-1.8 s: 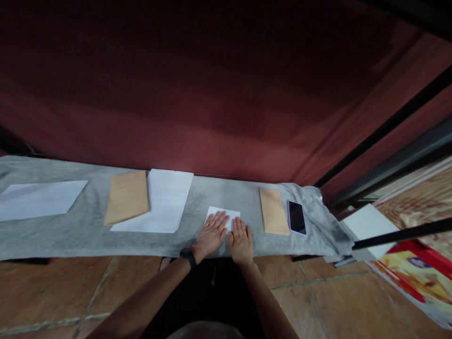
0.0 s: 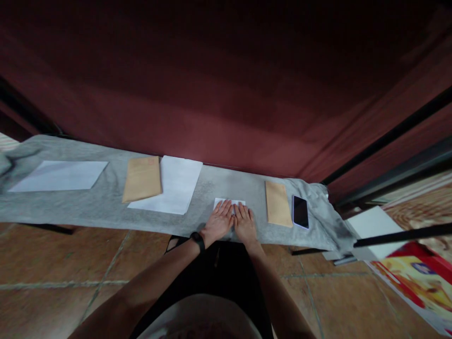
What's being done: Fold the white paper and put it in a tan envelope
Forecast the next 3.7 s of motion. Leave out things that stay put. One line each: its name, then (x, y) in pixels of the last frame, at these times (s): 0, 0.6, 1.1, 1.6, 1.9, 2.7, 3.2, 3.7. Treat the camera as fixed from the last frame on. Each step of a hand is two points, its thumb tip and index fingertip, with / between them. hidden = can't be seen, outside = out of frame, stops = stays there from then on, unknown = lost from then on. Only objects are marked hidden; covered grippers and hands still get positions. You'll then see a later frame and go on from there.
left hand: (232, 219)/(233, 208) (226, 215)/(222, 202) (224, 214)/(220, 201) (223, 221)/(226, 210) (223, 221)/(227, 209) (228, 228)/(230, 214) (231, 221)/(232, 209) (228, 218)/(227, 204)

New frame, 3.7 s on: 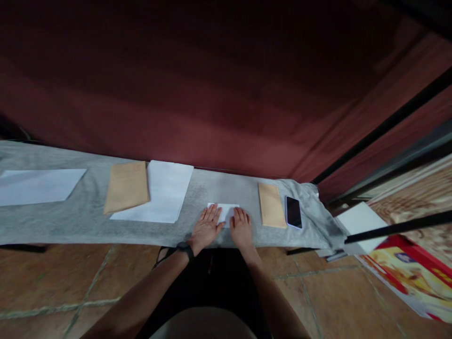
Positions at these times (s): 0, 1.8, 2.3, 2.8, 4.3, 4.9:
left hand: (222, 224)/(221, 209) (223, 224)/(221, 209) (223, 224)/(221, 209) (223, 224)/(221, 209) (224, 228)/(228, 217) (215, 208)/(219, 203)
right hand: (233, 218)/(234, 209) (227, 186)/(225, 186) unknown

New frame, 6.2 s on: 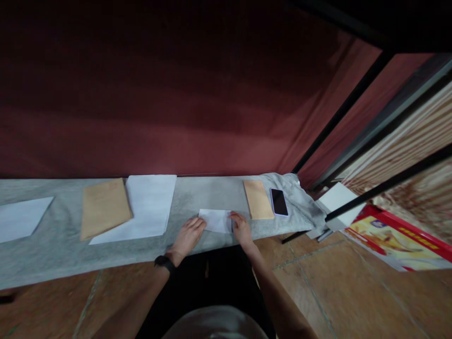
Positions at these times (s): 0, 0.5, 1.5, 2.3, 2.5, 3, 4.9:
folded white paper: (215, 221) (216, 217) (213, 219) (218, 215) (224, 202) (214, 215) (213, 216)
left hand: (202, 229)/(208, 228) (214, 230)/(217, 218) (215, 231)/(213, 216) (206, 206)/(209, 206) (207, 210)/(211, 209) (207, 231)/(213, 220) (131, 220)/(120, 215)
right hand: (236, 224)/(227, 218) (219, 229)/(219, 216) (221, 225)/(224, 213) (227, 220)/(230, 207) (240, 211)/(240, 201) (219, 224)/(218, 215) (216, 220)/(220, 208)

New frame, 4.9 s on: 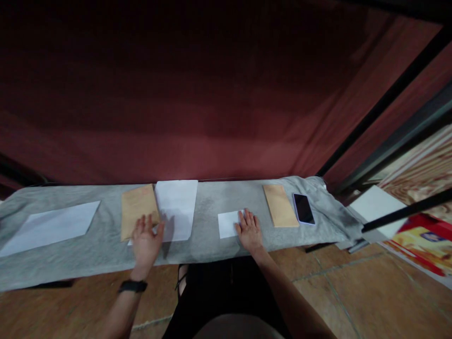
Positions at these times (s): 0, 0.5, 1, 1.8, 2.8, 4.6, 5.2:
tan envelope: (139, 208) (153, 214) (168, 221) (211, 234) (228, 249) (236, 278) (195, 241)
right hand: (237, 225)/(240, 213) (236, 225)/(241, 211) (238, 224)/(241, 213) (231, 235)/(229, 233) (256, 246)/(254, 247) unknown

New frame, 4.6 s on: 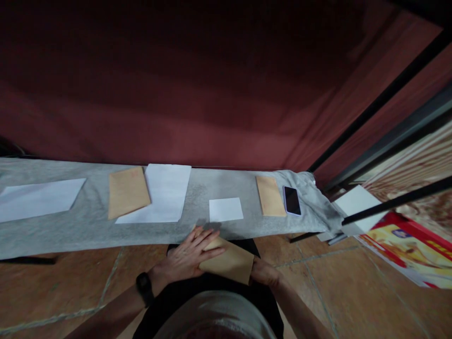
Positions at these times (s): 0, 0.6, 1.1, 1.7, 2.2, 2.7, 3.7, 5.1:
folded white paper: (226, 210) (227, 208) (226, 208) (233, 199) (229, 216) (228, 215) (233, 214) hidden
tan envelope: (221, 258) (184, 222) (180, 224) (181, 225) (182, 226) (197, 224) (202, 223) (217, 196)
left hand: (206, 272)/(223, 250) (191, 231)/(194, 207) (189, 230)/(188, 206) (190, 231)/(187, 206) (192, 234)/(191, 209) (204, 234)/(207, 210) (206, 232)/(211, 209) (214, 214)/(213, 209)

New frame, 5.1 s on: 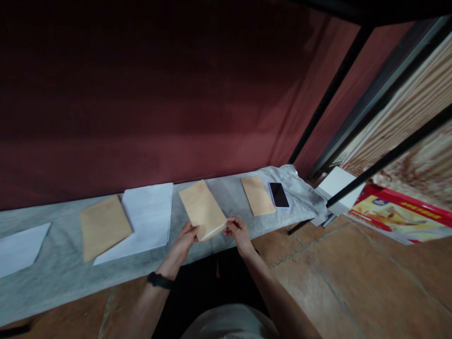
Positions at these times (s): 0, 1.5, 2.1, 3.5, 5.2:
left hand: (203, 228)/(201, 223) (212, 247)/(215, 229) (211, 247)/(219, 232) (200, 238)/(206, 231) (197, 235)/(190, 224)
right hand: (228, 222)/(225, 223) (212, 219)/(207, 211) (203, 207)/(202, 197) (216, 233)/(211, 233) (205, 245)/(203, 236)

